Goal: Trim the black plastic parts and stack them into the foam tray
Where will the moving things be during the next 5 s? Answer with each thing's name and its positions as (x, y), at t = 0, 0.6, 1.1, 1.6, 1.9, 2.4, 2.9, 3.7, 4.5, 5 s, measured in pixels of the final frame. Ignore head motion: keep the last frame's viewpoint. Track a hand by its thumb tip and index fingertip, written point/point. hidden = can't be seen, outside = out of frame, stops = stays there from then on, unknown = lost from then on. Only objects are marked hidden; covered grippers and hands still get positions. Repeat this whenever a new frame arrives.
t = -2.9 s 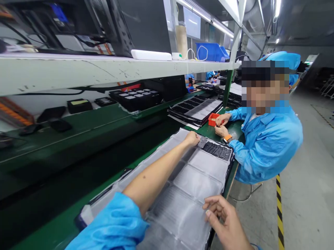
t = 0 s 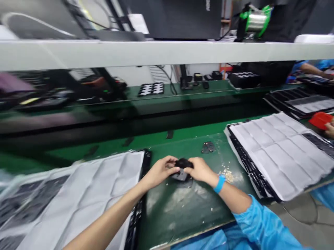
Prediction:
stack of black plastic plates: (181, 170) (185, 172) (188, 172) (198, 174) (212, 166) (281, 125) (282, 125) (281, 125) (280, 128) (280, 128)
black plastic plate: (184, 165) (196, 171) (199, 172) (207, 172) (218, 170) (299, 140) (312, 158) (307, 156) (306, 157) (304, 157)
left hand: (178, 170)/(175, 167) (190, 169)/(186, 173) (196, 171)/(192, 168) (206, 172)/(199, 170) (218, 166)/(212, 162) (285, 125)/(277, 125) (287, 122)/(283, 122) (287, 118)/(283, 117) (284, 123)/(280, 122) (281, 126)/(279, 124)
right hand: (182, 171)/(183, 172) (189, 173)/(191, 168) (199, 174)/(195, 172) (200, 173)/(203, 171) (215, 171)/(213, 167) (302, 139)/(290, 142) (319, 156)/(303, 159) (313, 154)/(300, 159) (311, 155)/(298, 160) (310, 155)/(296, 158)

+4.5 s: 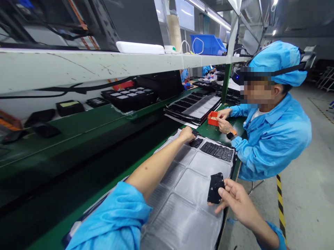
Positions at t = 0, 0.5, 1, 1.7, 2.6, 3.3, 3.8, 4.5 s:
black plastic plate: (216, 188) (215, 188) (215, 188) (213, 182) (220, 172) (209, 161) (184, 136) hidden
left hand: (197, 134)/(194, 133) (197, 138)/(195, 136) (196, 138)/(193, 136) (197, 137)/(194, 134) (193, 135)/(192, 134) (211, 164)/(203, 164) (191, 129)/(189, 128) (206, 235)/(207, 247)
right hand: (216, 188)/(214, 192) (216, 187)/(212, 189) (217, 188)/(212, 190) (214, 182)/(211, 185) (220, 171)/(217, 175) (210, 163)/(205, 168) (213, 187)/(208, 186) outside

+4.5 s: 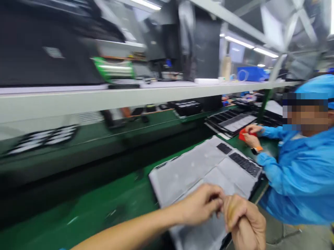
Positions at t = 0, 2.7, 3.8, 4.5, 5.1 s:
black plastic plate: hidden (114, 182) outside outside outside
left hand: (223, 204)/(222, 210) (117, 183)/(118, 185) outside outside outside
right hand: (233, 208)/(227, 230) outside outside outside outside

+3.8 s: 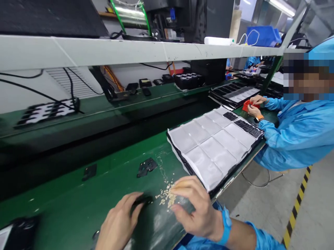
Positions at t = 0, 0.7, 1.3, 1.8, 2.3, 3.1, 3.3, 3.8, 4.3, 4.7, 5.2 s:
black plastic plate: (144, 169) (144, 169) (144, 169) (135, 169) (147, 205) (155, 205) (156, 205) (158, 200) (153, 204) (151, 206) (161, 193)
left hand: (141, 197)/(143, 195) outside (132, 189)/(136, 192) (134, 172)/(136, 173) (147, 207)/(154, 212) (154, 207)/(159, 215) (156, 207)/(160, 216) (158, 199)/(162, 208) (141, 202)/(156, 205) (140, 206)/(154, 208) (153, 205)/(159, 196)
right hand: (174, 205)/(167, 192) (165, 170)/(162, 168) (149, 226)/(135, 238) (144, 202)/(138, 203) (152, 196)/(145, 202) (160, 194)/(155, 207) (163, 193)/(157, 206) (166, 190)/(163, 199) (165, 199)/(156, 207) (162, 201)/(153, 210) (169, 189)/(165, 195)

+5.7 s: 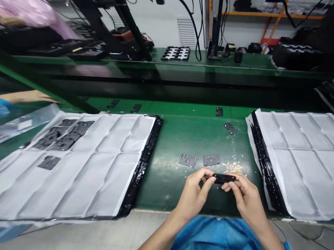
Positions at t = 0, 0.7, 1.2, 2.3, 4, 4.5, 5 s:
black plastic plate: (223, 178) (186, 163) stops
black plastic plate: (211, 160) (211, 160) (210, 161) (223, 175) (251, 165) (240, 166) (236, 170)
left hand: (214, 176)/(214, 182) (182, 166)/(186, 157) (183, 165)/(184, 161) (222, 123)/(223, 118) unknown
right hand: (230, 181)/(224, 178) (224, 179)/(210, 173) (213, 167)/(205, 164) (232, 172)/(224, 166) (265, 165)/(259, 157) (255, 166)/(246, 162) (247, 169)/(240, 166)

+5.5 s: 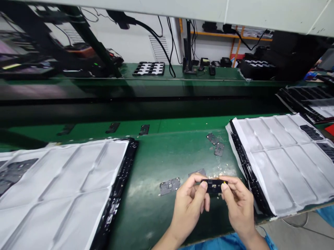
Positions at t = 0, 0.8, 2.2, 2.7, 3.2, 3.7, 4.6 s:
black plastic plate: (214, 185) (210, 196) (209, 200) (191, 206) (168, 219) (164, 189) (157, 168)
left hand: (208, 180)/(208, 187) (201, 189)/(201, 200) (202, 195)/(203, 209) (191, 205)/(191, 212) (172, 211)/(174, 221) (165, 191)/(166, 186) (187, 179)/(189, 188)
right hand: (223, 184)/(216, 181) (218, 189)/(212, 187) (216, 190)/(210, 194) (204, 193)/(201, 197) (186, 208)/(182, 211) (204, 177)/(198, 167) (206, 175)/(195, 180)

